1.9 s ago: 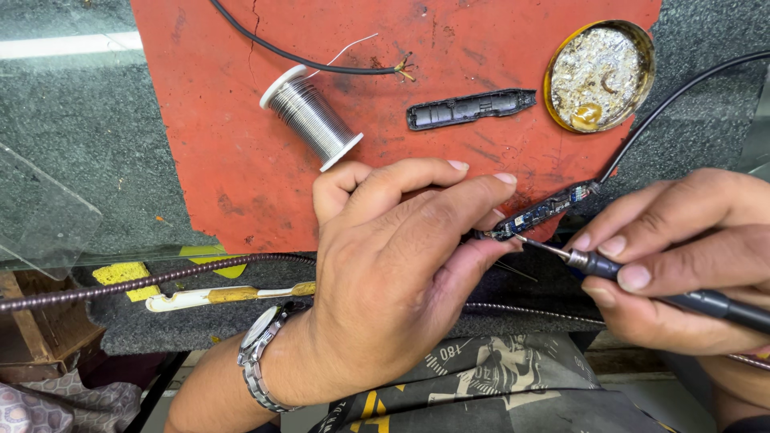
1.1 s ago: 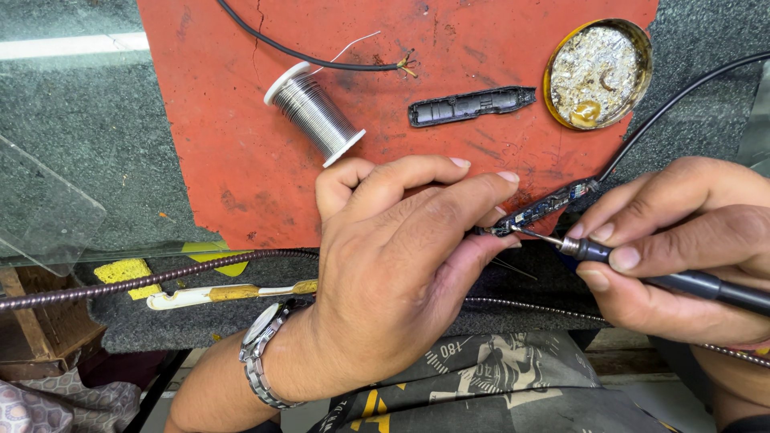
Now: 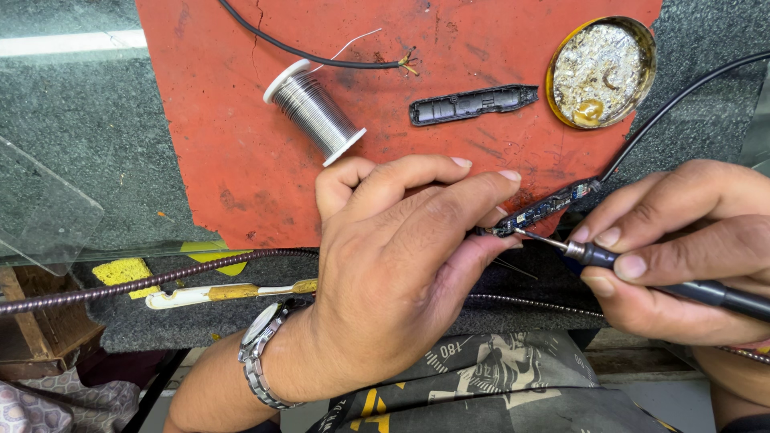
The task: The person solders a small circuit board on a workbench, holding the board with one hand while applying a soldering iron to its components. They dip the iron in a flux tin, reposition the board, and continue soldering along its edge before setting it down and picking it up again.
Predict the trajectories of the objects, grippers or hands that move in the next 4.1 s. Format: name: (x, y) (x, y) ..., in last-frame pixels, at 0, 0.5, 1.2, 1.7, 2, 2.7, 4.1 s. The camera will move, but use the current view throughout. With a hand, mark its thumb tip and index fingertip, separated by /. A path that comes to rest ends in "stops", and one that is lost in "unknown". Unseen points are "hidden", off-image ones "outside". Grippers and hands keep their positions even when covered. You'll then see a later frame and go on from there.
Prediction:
black soldering iron: (671, 284) (663, 320) (593, 340) (600, 352) (669, 307) (663, 300) (666, 299)
small blue circuit board with attached black cable: (545, 208) (536, 200) (526, 188) (526, 188) (533, 194) (540, 197) (540, 196)
left hand: (508, 246)/(508, 177) (499, 234)/(495, 166) (488, 222)/(473, 152) (490, 222)/(475, 152) (492, 229)/(489, 161) (495, 238)/(499, 170) (495, 240)/(499, 168)
right hand: (592, 273)/(634, 275) (566, 302)/(602, 299) (550, 298)/(547, 288) (567, 324)/(548, 303) (578, 277)/(610, 281) (569, 278)/(611, 284) (567, 276)/(609, 281)

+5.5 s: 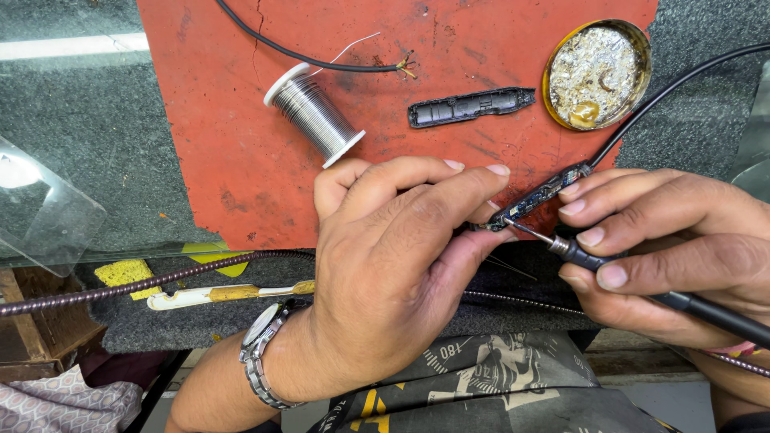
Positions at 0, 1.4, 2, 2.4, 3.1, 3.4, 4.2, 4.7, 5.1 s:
black soldering iron: (662, 296) (683, 265) (649, 240) (656, 245) (634, 254) (641, 258) (602, 250) (631, 254) (647, 255)
small blue circuit board with attached black cable: hidden (534, 195) (534, 196) (541, 200) (546, 211) (545, 212) (530, 176) (540, 192) (544, 197)
black earbud with stripped cable: (289, 54) (289, 54) (289, 54) (289, 54) (289, 54) outside (253, 90) (340, 172) (344, 172)
right hand: (565, 275)/(609, 277) (597, 225)/(628, 217) (558, 193)/(605, 192) (575, 192)/(608, 201) (552, 218)/(589, 218) (555, 229)/(593, 230) (542, 184)/(570, 205) (552, 198)/(596, 219) (555, 210)/(615, 225)

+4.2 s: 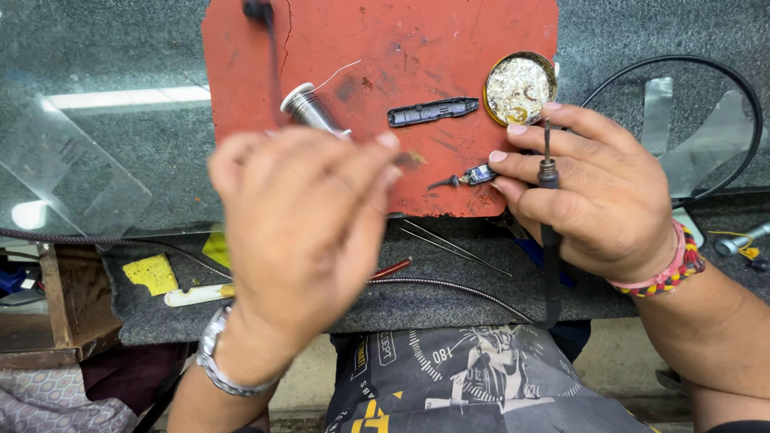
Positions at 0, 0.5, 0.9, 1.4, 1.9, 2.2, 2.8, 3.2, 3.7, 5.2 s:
black soldering iron: (550, 229) (572, 230) (585, 231) (589, 234) (589, 233) (589, 234) (593, 233) (595, 236) (629, 236) (590, 220)
small blue circuit board with attached black cable: (488, 172) (498, 185) (503, 190) (502, 193) (503, 193) (502, 193) (503, 198) (505, 203) (526, 208) (493, 174)
black earbud with stripped cable: (276, 90) (336, 162) (339, 161) (341, 164) (341, 158) (340, 159) (340, 159) (339, 160) (339, 161) (311, 154)
left hand: (382, 183)/(384, 148) (439, 227)/(449, 190) (457, 236)/(468, 203) (448, 250)/(467, 221) (463, 234)/(464, 197) (463, 234)/(463, 200) (465, 233)/(465, 198) (464, 232)/(464, 198) (464, 231)/(465, 198) (452, 237)/(453, 213)
right hand: (500, 180)/(519, 191) (511, 193)/(540, 201) (515, 205)/(554, 204) (514, 214)/(557, 203) (514, 215)/(559, 203) (515, 215)/(559, 203) (514, 219)/(560, 214) (510, 227)/(573, 230) (539, 236)/(597, 221) (500, 194)/(564, 187)

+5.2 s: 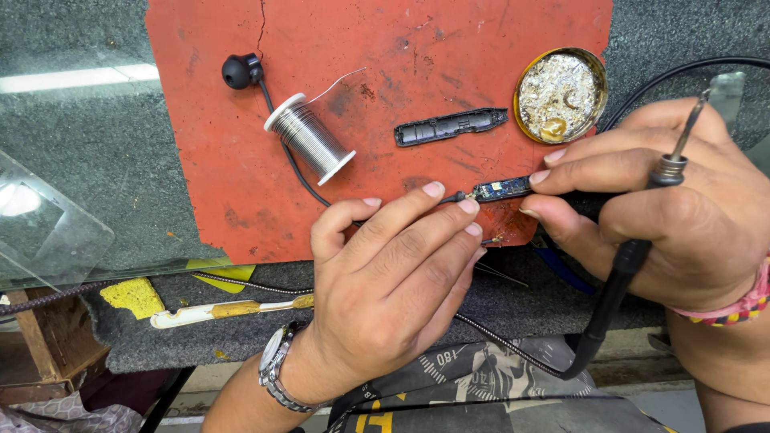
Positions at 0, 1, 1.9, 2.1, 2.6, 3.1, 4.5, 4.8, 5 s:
black soldering iron: (635, 247) (616, 249) (612, 255) (611, 255) (609, 256) (609, 257) (614, 265) stops
small blue circuit board with attached black cable: (517, 186) (508, 194) (507, 198) (507, 198) (507, 199) (506, 199) (505, 209) stops
black earbud with stripped cable: (302, 179) (295, 186) stops
left hand: (468, 256)/(472, 234) (462, 236)/(463, 204) (445, 233)/(457, 188) (436, 230)/(448, 188) (449, 233)/(450, 187) (455, 234)/(456, 195) (467, 263)/(473, 240) (463, 263)/(477, 231) (464, 260)/(478, 218)
right hand: (523, 205)/(608, 211) (511, 210)/(591, 213) (510, 217)/(583, 218) (508, 215)/(586, 219) (508, 214)/(581, 222) (507, 216)/(584, 224) (521, 231)/(576, 236) (515, 229)/(575, 234) (513, 228)/(574, 233)

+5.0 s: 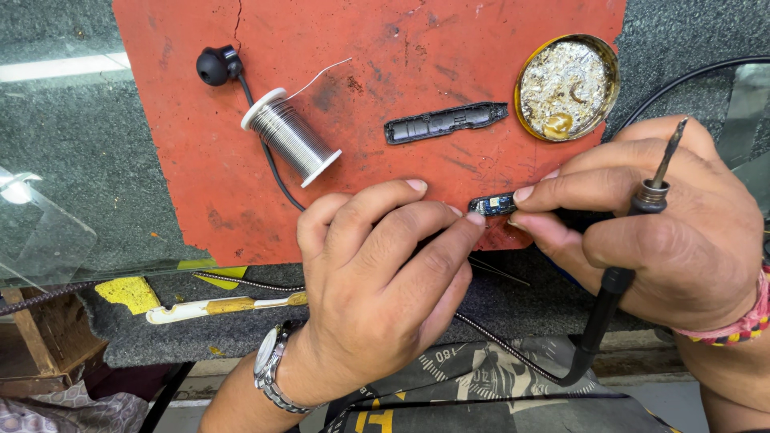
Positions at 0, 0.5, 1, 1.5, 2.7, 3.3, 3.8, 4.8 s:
black earbud with stripped cable: (280, 182) (280, 182) (291, 185) (301, 188) (297, 185) (299, 188) (299, 188) (296, 180)
left hand: (463, 258)/(478, 214) (462, 251)/(480, 216) (468, 275)/(478, 249) (465, 290)/(485, 257) (465, 267)/(484, 241) (475, 253)/(486, 231) (482, 255)/(479, 231) (457, 258)/(460, 245)
right hand: (516, 223)/(581, 230) (521, 226)/(583, 229) (522, 226)/(584, 233) (517, 223)/(583, 234) (511, 222)/(587, 232) (511, 222)/(586, 235) (511, 220)/(588, 235) (520, 215)/(600, 233)

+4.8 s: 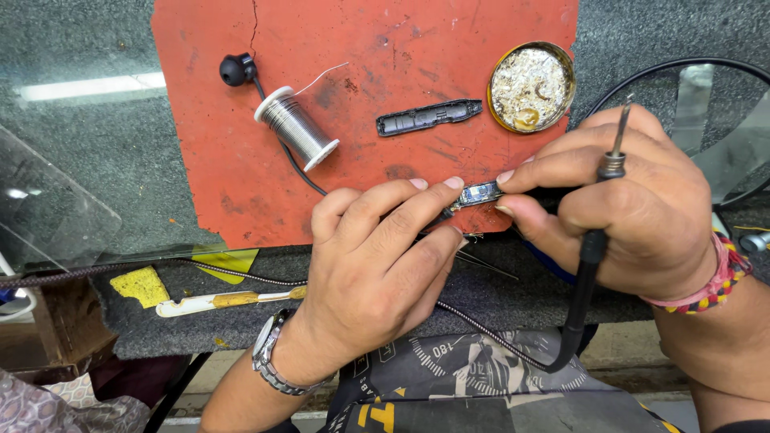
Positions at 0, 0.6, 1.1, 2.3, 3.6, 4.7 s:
black soldering iron: (594, 238) (637, 154) (630, 144) (687, 192) (643, 296) (626, 291)
small blue circuit board with attached black cable: (492, 191) (505, 188) (511, 195) (503, 200) (503, 222) (490, 232)
black earbud with stripped cable: (302, 173) (302, 173) (254, 174) (267, 188) (271, 186) (274, 188)
left hand: (449, 246)/(450, 232) (450, 246)/(452, 233) (414, 205)/(414, 185) (468, 228)/(458, 204) (474, 254)/(469, 239) (472, 265)/(472, 247)
right hand: (505, 205)/(573, 213) (554, 112)/(616, 128) (548, 109)/(612, 110) (578, 146)/(657, 160) (512, 228)/(583, 285) (522, 230)/(565, 276)

